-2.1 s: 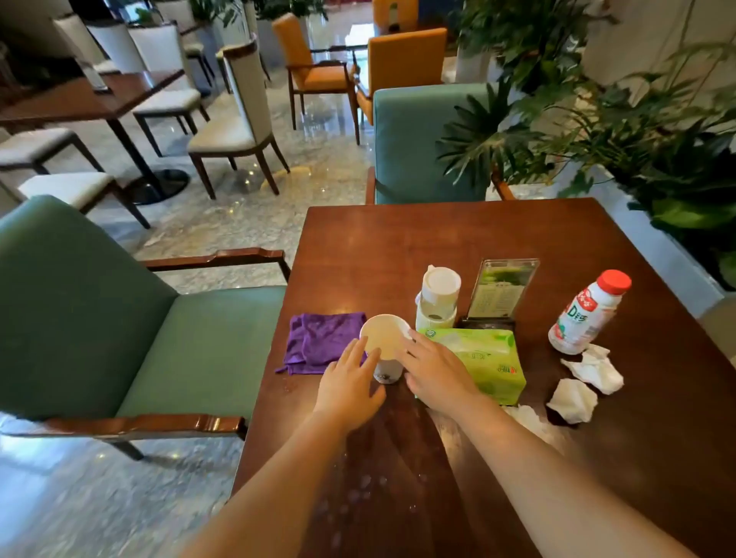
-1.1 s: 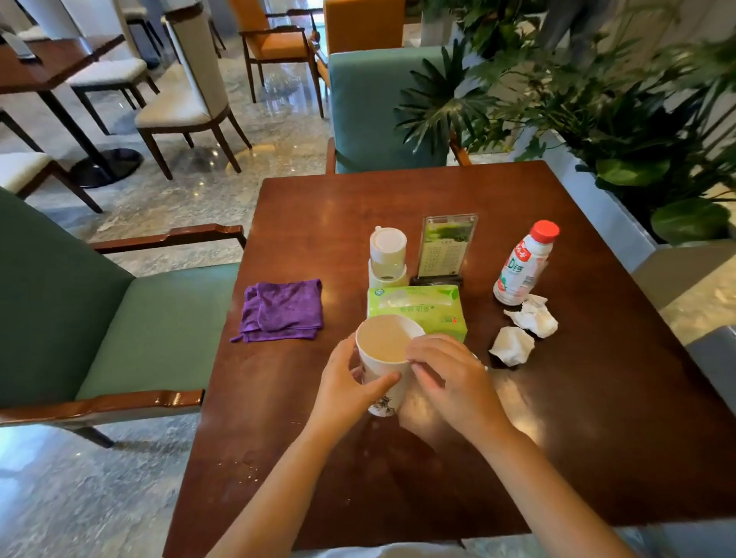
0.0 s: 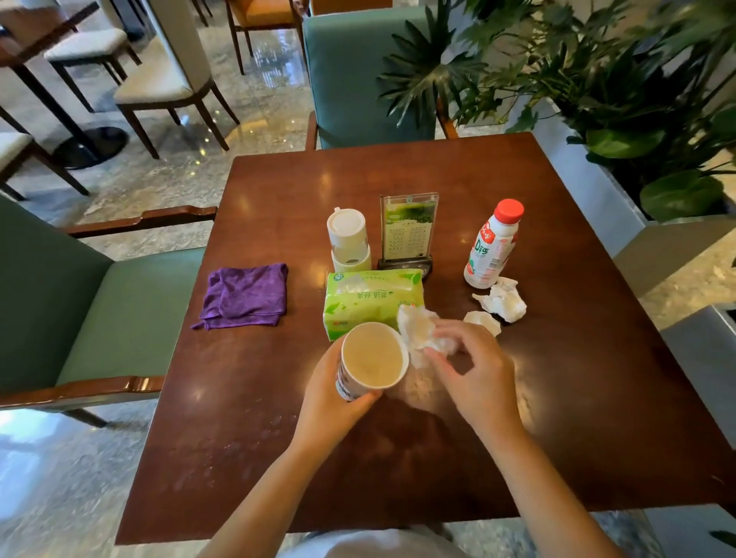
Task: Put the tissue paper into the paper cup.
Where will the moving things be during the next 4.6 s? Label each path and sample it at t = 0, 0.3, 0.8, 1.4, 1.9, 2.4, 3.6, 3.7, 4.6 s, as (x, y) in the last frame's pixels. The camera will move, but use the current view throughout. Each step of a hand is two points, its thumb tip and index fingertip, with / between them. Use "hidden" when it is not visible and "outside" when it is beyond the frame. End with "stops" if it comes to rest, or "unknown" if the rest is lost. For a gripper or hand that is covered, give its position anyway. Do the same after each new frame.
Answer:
white paper cup: (371, 361) (383, 350) (401, 355) (402, 351) (410, 351) (407, 351) (423, 340) (427, 342) (410, 341)
crumpled white tissue: (422, 331) (381, 345) (393, 361) (391, 359) (401, 358) hidden hidden hidden hidden
crumpled white tissue: (483, 322) (483, 322) (483, 322) (480, 343) (423, 335) (405, 351) (415, 343) (420, 346) hidden
crumpled white tissue: (503, 299) (503, 299) (503, 299) (503, 299) (503, 299) (503, 299) (469, 301) (436, 305) (416, 329)
left hand: (386, 385)/(367, 331) (404, 379)/(378, 324) (413, 377)/(398, 325) (416, 374)/(395, 325) (427, 370)/(417, 319) (421, 374)/(405, 322) (434, 361)/(431, 312) (437, 361)/(437, 312) (424, 362)/(415, 311)
right hand: (423, 351)/(429, 337) (396, 363)/(389, 349) (456, 346)/(454, 334) (483, 357)/(475, 359) (440, 357)/(430, 336) (429, 373)/(415, 360) (477, 318)/(469, 305) (454, 326)/(442, 309) (431, 343)/(418, 336)

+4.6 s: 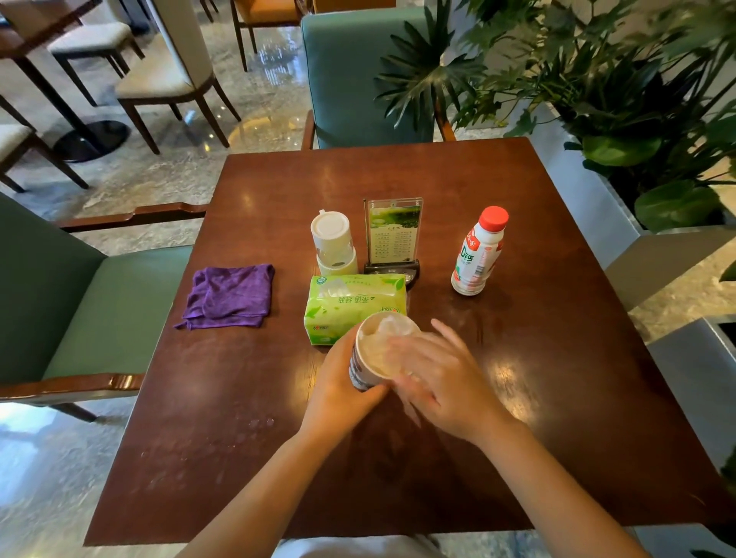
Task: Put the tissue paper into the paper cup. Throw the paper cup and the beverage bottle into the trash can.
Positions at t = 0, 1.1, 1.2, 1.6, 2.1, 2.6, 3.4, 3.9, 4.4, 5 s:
white paper cup: (381, 351) (381, 331) (373, 331) (282, 333) (59, 400) outside (165, 476) (193, 477) (182, 473) (182, 473)
crumpled white tissue: (389, 338) (383, 324) (375, 324) (277, 330) (28, 404) outside (158, 474) (189, 477) (180, 473) (180, 473)
white beverage bottle with red cap: (478, 252) (477, 262) (474, 267) (363, 322) (114, 412) outside (179, 458) (214, 466) (207, 481) (207, 481)
left hand: (397, 372)/(388, 321) (402, 352)/(373, 307) (392, 352)/(360, 307) (297, 363)/(243, 322) (45, 434)/outside outside (148, 488)/(139, 471) (185, 490)/(170, 473) (154, 488)/(153, 481) outside
right hand: (401, 355)/(393, 346) (486, 242)/(480, 213) (481, 249)/(477, 218) (362, 310)/(351, 269) (84, 418)/(49, 382) outside (160, 460)/(156, 449) (194, 472)/(192, 462) (177, 479)/(179, 465) outside

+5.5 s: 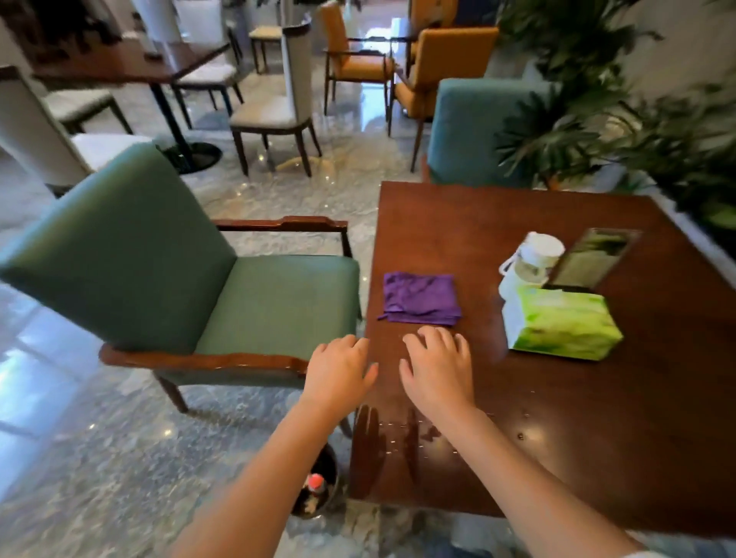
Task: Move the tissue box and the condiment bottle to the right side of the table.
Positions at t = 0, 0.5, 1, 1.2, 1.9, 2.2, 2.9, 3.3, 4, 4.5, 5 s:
green tissue pack: (560, 322) (560, 322) (560, 322) (560, 322) (585, 329) (726, 338) outside outside stops
clear menu stand with black base: (590, 260) (590, 260) (590, 260) (590, 260) (590, 260) (590, 260) (590, 260) (590, 260) (590, 260) (647, 279) (714, 281)
left hand: (377, 357)/(366, 345) (572, 374)/(548, 362) (623, 388)/(585, 368) (615, 390)/(572, 363) (611, 394)/(570, 365) (612, 395)/(573, 364) (611, 395)/(575, 363) (615, 393)/(576, 363) (606, 398)/(564, 371) (616, 394)/(571, 364) (615, 393)/(576, 361)
right hand: (404, 370)/(409, 353) (608, 375)/(604, 348) (600, 334)/(594, 298) (576, 342)/(563, 293) (612, 355)/(601, 312) (735, 367)/outside outside (734, 357)/outside (608, 256)/(602, 224) (685, 252)/(675, 244) outside

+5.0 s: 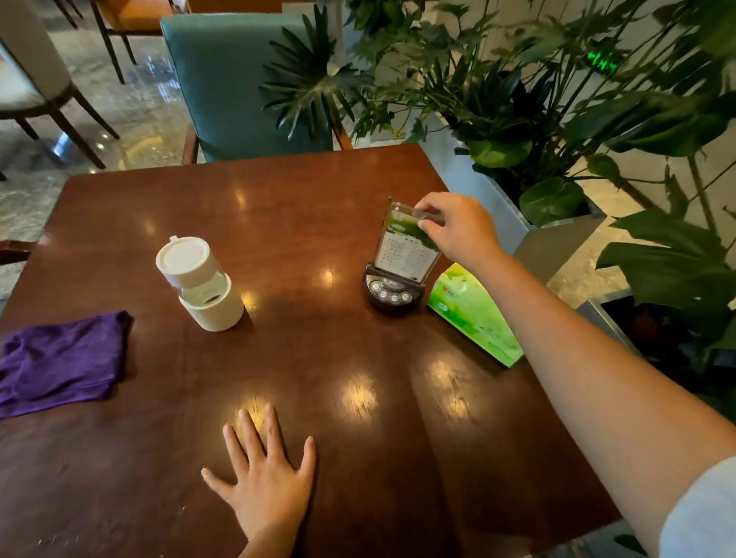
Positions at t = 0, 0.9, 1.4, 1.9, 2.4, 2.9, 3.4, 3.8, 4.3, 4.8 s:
white and clear condiment bottle: (200, 284) (200, 284) (200, 284) (197, 282) (240, 294) (419, 317) (454, 314) stops
left hand: (309, 434)/(265, 402) (309, 436)/(267, 405) (310, 441)/(269, 412) (309, 438)/(267, 411) (308, 437)/(266, 410) (306, 436)/(264, 404) (307, 436)/(264, 405) (307, 435)/(265, 404) (290, 427)/(264, 404) (45, 453)/(46, 457)
right hand: (421, 221)/(414, 214) (439, 225)/(419, 197) (323, 262)/(320, 223) (182, 288)/(167, 249) (229, 305)/(225, 265) (412, 322)/(427, 285) (442, 316)/(452, 283) (447, 328)/(452, 286) (349, 366)/(344, 337) (173, 358)/(169, 345)

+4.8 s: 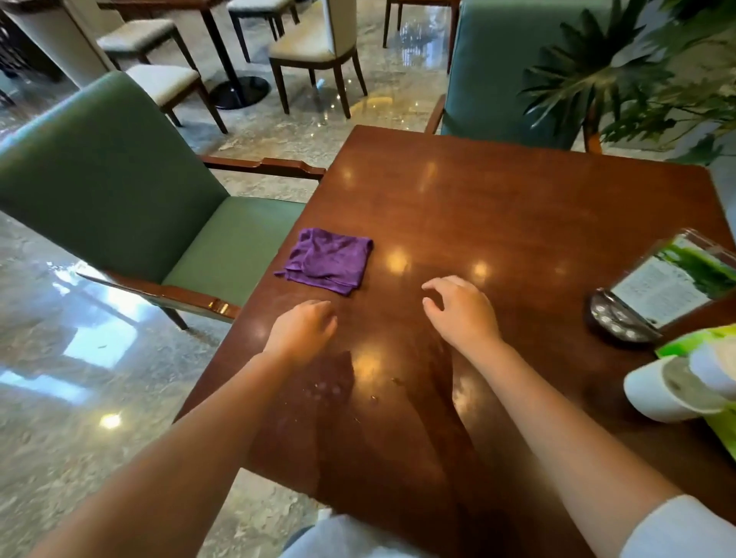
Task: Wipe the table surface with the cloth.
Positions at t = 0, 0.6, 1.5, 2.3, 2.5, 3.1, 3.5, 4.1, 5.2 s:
purple cloth: (328, 260) (327, 259) (445, 309) (498, 398) (496, 393) (450, 379) (369, 427) (531, 411) (333, 418)
left hand: (334, 317)/(330, 319) (326, 268)/(331, 244) (437, 304)/(446, 292) (479, 406)/(503, 378) (426, 341)/(438, 313) (399, 329)/(410, 304) (394, 333)/(409, 307) (392, 332)/(407, 308) (379, 329)/(404, 312)
right hand: (427, 293)/(423, 283) (338, 265)/(339, 240) (469, 313)/(467, 298) (505, 405)/(509, 368) (488, 407)/(487, 363) (413, 383)/(438, 355) (355, 436)/(375, 403) (505, 393)/(541, 384) (317, 400)/(353, 388)

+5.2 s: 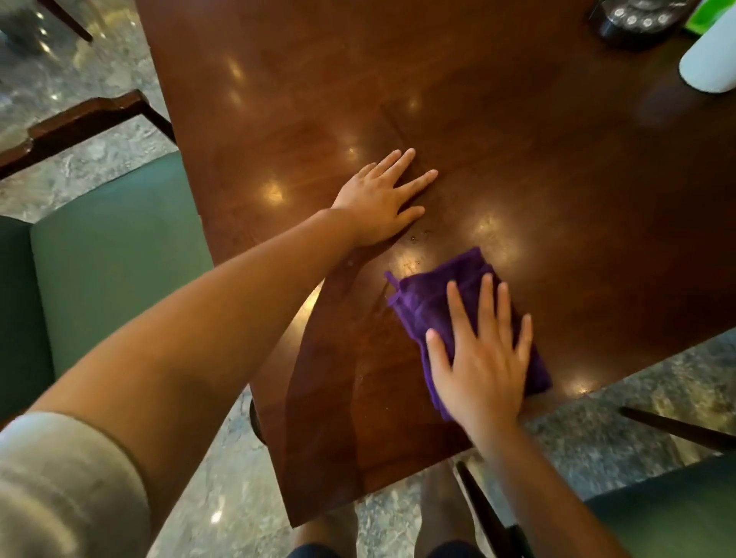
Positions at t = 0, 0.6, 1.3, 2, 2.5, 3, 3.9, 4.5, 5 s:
purple cloth: (466, 334) (316, 415) (518, 329) (399, 270) (397, 197) (261, 262) (380, 225) (271, 336) (282, 349)
left hand: (424, 205)/(435, 165) (413, 205)/(432, 170) (411, 207)/(431, 171) (265, 166)/(272, 134) (258, 164)/(271, 136) (258, 166)/(270, 137) (258, 164)/(270, 136) (234, 201)/(215, 161) (281, 355)/(272, 311)
right hand: (433, 332)/(455, 288) (289, 451)/(285, 389) (501, 334)/(495, 298) (362, 271)/(388, 235) (360, 201)/(374, 166) (238, 278)/(226, 247) (371, 221)/(374, 197) (265, 356)/(262, 310) (309, 379)/(308, 339)

